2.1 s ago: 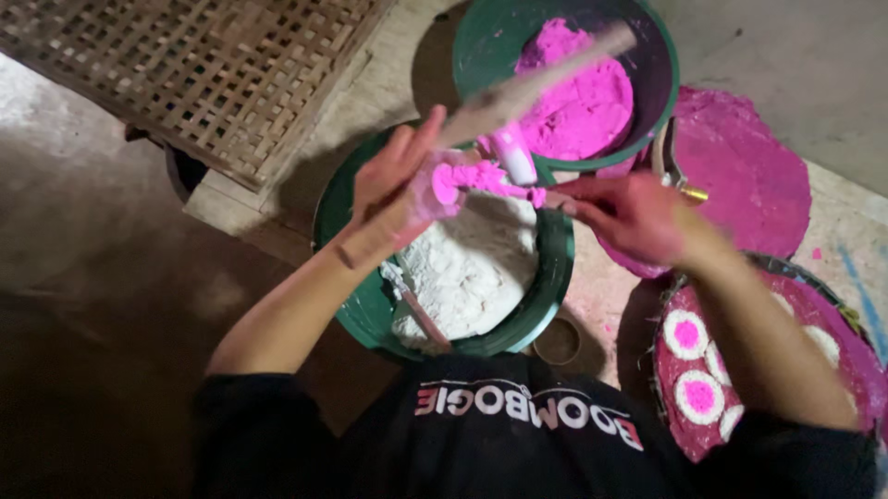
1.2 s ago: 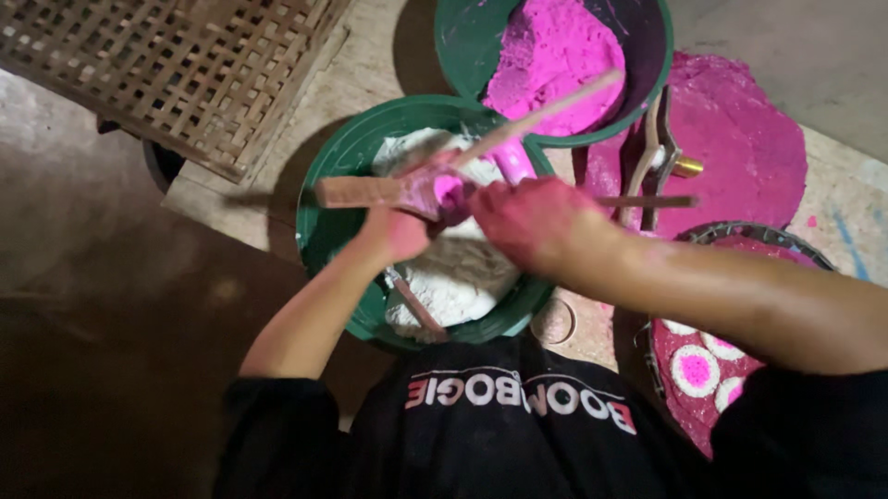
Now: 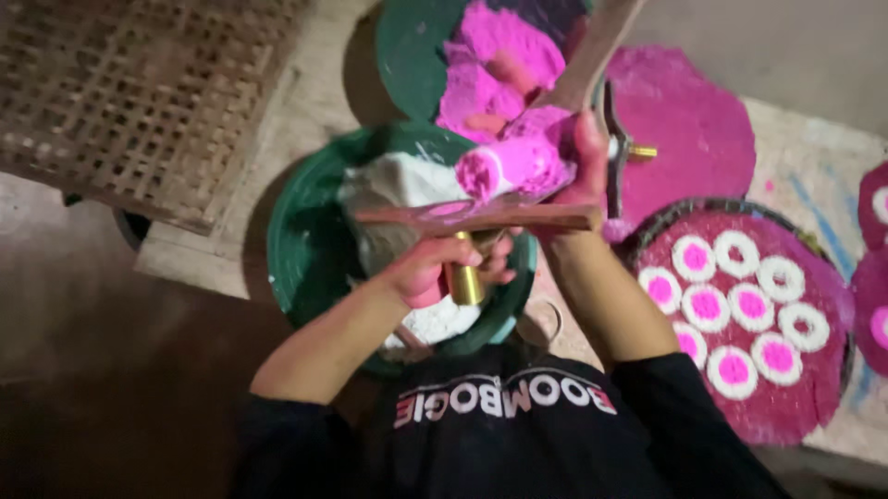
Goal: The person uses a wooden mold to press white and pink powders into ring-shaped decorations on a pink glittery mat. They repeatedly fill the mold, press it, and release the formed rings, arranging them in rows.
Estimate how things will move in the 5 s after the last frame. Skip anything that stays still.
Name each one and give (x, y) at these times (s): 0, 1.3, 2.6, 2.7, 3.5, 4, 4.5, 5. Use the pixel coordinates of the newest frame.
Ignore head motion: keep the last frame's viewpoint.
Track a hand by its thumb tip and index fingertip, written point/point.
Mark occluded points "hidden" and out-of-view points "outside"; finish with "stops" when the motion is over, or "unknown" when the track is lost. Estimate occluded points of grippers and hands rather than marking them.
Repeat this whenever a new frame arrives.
wooden press with brass nozzle and pink plunger: (506, 194) outside outside outside (869, 242) outside outside outside
dark pink round glittery mat: (735, 319) (825, 270) outside stops
round dark basket tray with pink covering: (738, 319) (797, 265) outside stops
left hand: (469, 263)/(500, 236) (668, 326)/(625, 283) (750, 206)/(759, 189) (765, 202)/(833, 194) (713, 176)/(734, 182) (762, 181)/(793, 178) (781, 194)/(795, 205) (830, 184)/(854, 191)
right hand: (599, 123)/(544, 56) (859, 399)/(880, 351) outside/(827, 353) outside/(797, 368) (838, 298)/(797, 321) outside/(816, 343) outside/(858, 362) outside/(863, 359)

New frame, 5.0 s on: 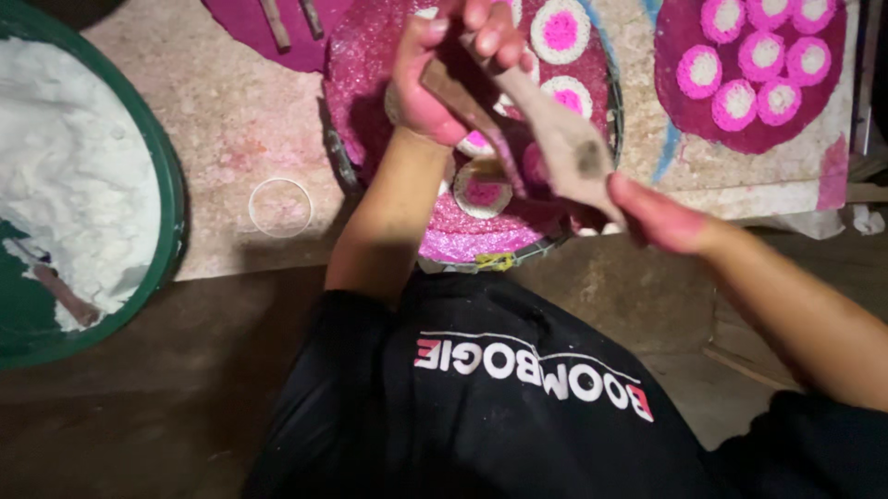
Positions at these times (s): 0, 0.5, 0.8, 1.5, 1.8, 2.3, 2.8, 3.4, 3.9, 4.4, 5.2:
wooden press with brass nozzle and pink plunger: (538, 143) (546, 140) (553, 131) outside outside outside stops
dark pink round glittery mat: (483, 111) (483, 111) (483, 111) (483, 111) (483, 111) (483, 111) (448, 146) (443, 151) stops
left hand: (439, 29)/(468, 32) (460, 31)/(476, 46) (466, 17)/(486, 38) (245, 232)/(264, 221) (266, 219)/(278, 206) (348, 92)/(343, 67) (339, 92)/(326, 73) (334, 82)/(325, 83) stops
right hand: (614, 179)/(573, 214) (600, 176)/(586, 211) (609, 167)/(594, 196) outside outside (597, 148)/(606, 145) (540, 168)/(554, 173) (538, 167)/(556, 161) (534, 163)/(550, 170) (532, 168)/(555, 161) (536, 170)/(556, 157)

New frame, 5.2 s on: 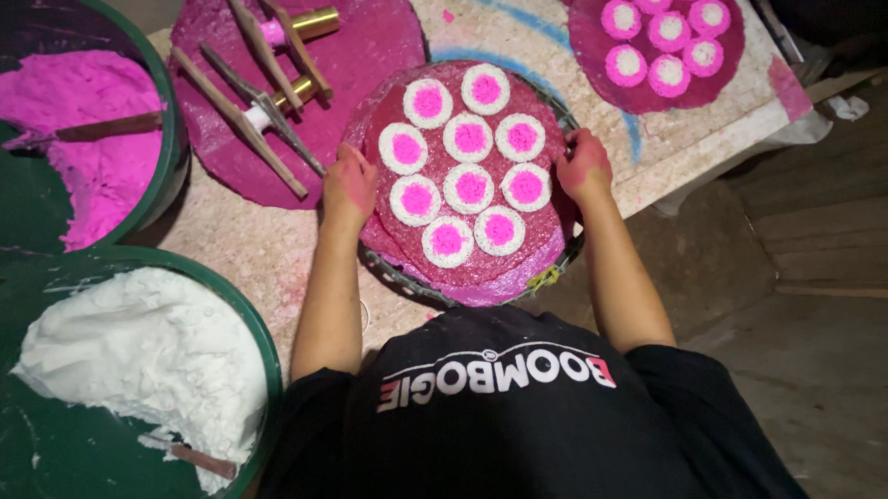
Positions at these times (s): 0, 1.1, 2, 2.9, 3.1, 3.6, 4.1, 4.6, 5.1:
wooden press with brass nozzle and white plunger: (261, 115) (261, 115) (261, 115) (261, 115) (261, 115) (261, 115) (222, 96) (293, 90) (404, 141)
thin white plastic ring: (313, 276) (313, 276) (313, 276) (313, 276) (313, 276) (313, 276) (282, 298) (321, 234) (359, 189)
dark pink round glittery mat: (463, 172) (485, 150) (679, 26) (668, 56) stops
left hand: (366, 159)/(353, 158) (396, 128)/(404, 114) outside (404, 172)/(387, 156) (337, 266)/(317, 260) (289, 298)/(268, 295) (282, 302)/(267, 306) (314, 239)/(305, 240) (263, 158)/(310, 112)
right hand: (557, 158)/(571, 140) (583, 100)/(586, 101) outside (586, 19)/(583, 16) (486, 58)/(483, 53) (293, 167)/(285, 152) (247, 152)/(241, 93) (357, 141)/(334, 113) (456, 144)/(453, 172)

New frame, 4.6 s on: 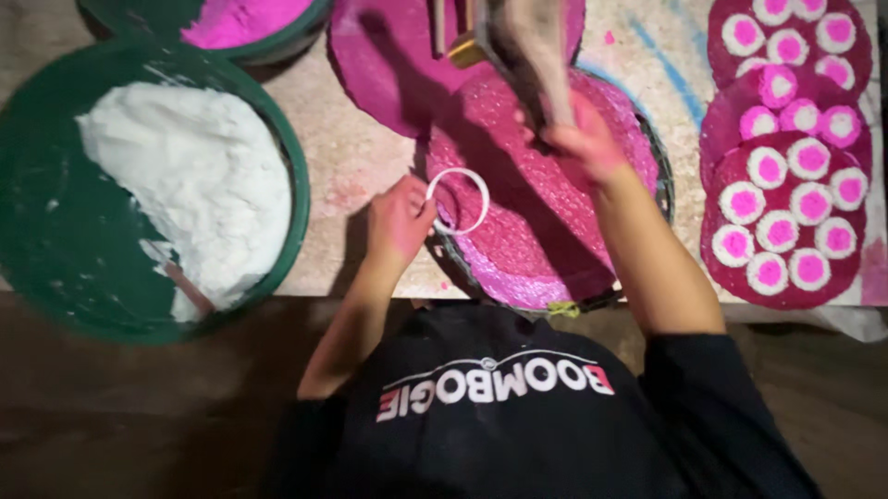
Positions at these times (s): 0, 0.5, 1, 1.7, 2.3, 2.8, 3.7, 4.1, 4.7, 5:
wooden press with brass nozzle and white plunger: (516, 49) (579, 155) (539, 152) (541, 139) (597, 148) (710, 165) (698, 174) (554, 191) (252, 409) (205, 414)
thin white plastic ring: (457, 201) (544, 181) (544, 181) (544, 181) (544, 181) (522, 186) (478, 152) stops
left hand: (432, 200)/(423, 196) (467, 99)/(526, 78) (434, 103)/(462, 110) (441, 89)/(466, 103) (476, 118)/(489, 98) (528, 217)/(511, 145) (525, 221)/(499, 173) (512, 287)/(481, 235) (211, 468)/(207, 436) (144, 414)/(188, 393)
right hand: (551, 132)/(535, 92) (649, 187)/(612, 210) (598, 144)/(613, 183) (592, 144)/(599, 155) (663, 141)/(672, 184) (755, 212)/(691, 211) (731, 228)/(676, 231) (605, 255)/(583, 229) (276, 472)/(254, 400) outside/(151, 421)

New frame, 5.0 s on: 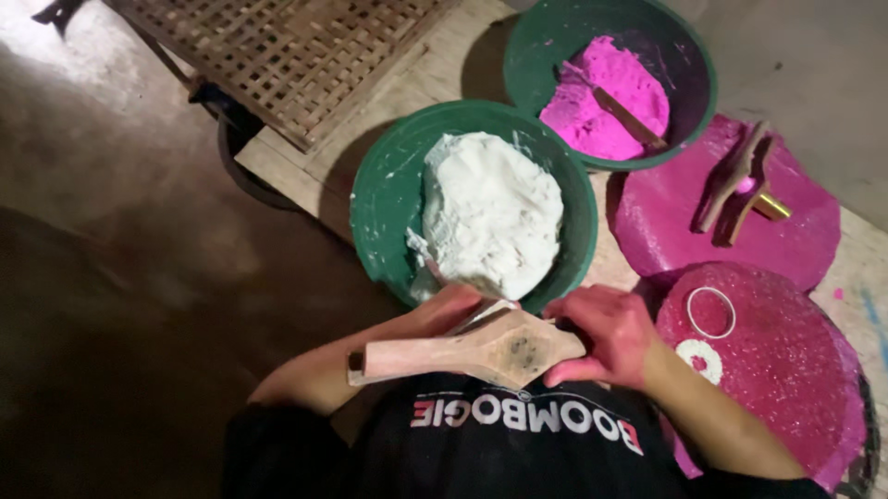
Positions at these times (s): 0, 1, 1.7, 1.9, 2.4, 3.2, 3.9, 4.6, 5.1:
wooden press with brass nozzle and white plunger: (493, 344) (452, 292) (361, 186) (366, 193) (365, 196) (370, 194) (445, 214) (442, 204) (413, 197)
wooden spatula with white dough: (429, 263) (429, 263) (444, 297) (449, 301) (441, 208) (441, 273) (533, 211) (523, 227) (488, 214)
left hand: (507, 312)/(522, 319) (379, 283)/(413, 272) (386, 200)/(355, 170) (390, 207)/(362, 178) (391, 207)/(360, 179) (394, 206)/(369, 179) (458, 222)/(448, 180) (456, 230)/(446, 172) (429, 212)/(408, 156)
right hand: (547, 387)/(553, 316) (590, 335)/(601, 313) (435, 275)/(438, 264) (434, 287)/(439, 282) (454, 211)/(453, 205) (459, 271)/(456, 272) (548, 207)/(539, 196) (496, 236)/(480, 207) (526, 224)/(508, 202)

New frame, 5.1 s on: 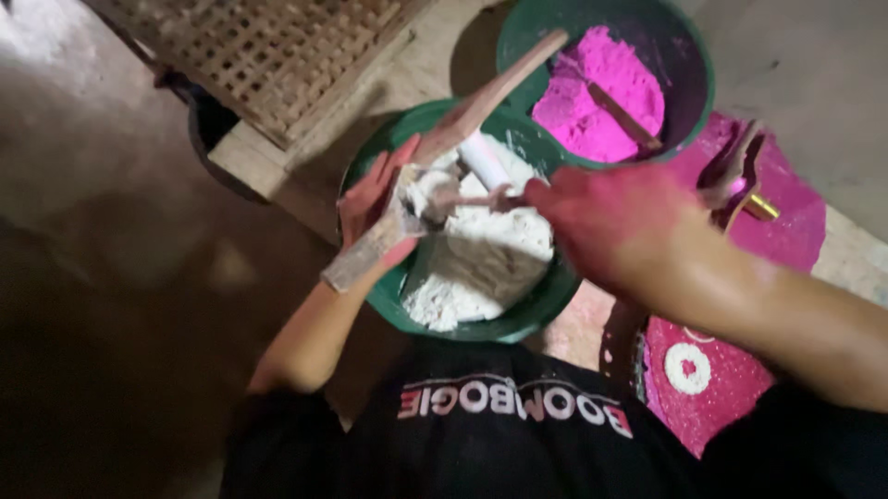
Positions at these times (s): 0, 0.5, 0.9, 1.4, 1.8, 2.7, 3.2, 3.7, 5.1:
wooden press with brass nozzle and white plunger: (423, 187) (400, 184) (420, 190) (390, 144) (405, 141) (603, 257) (739, 437) (770, 421) outside
wooden spatula with white dough: (499, 201) (495, 200) (473, 212) (454, 228) (464, 197) (505, 173) stops
left hand: (440, 203)/(418, 142) (417, 198)/(392, 127) (432, 200)/(404, 135) (419, 142)/(377, 96) (428, 147)/(363, 80) (548, 311)/(585, 289) (680, 422)/(697, 413) (739, 420)/(754, 406) (673, 322)/(682, 318)
right hand: (552, 222)/(531, 197) (561, 225)/(551, 201) (520, 234)/(512, 212) (481, 242)/(469, 208) (481, 220)/(476, 189) (733, 225)/(657, 146) outside outside/(773, 441) outside/(847, 475)

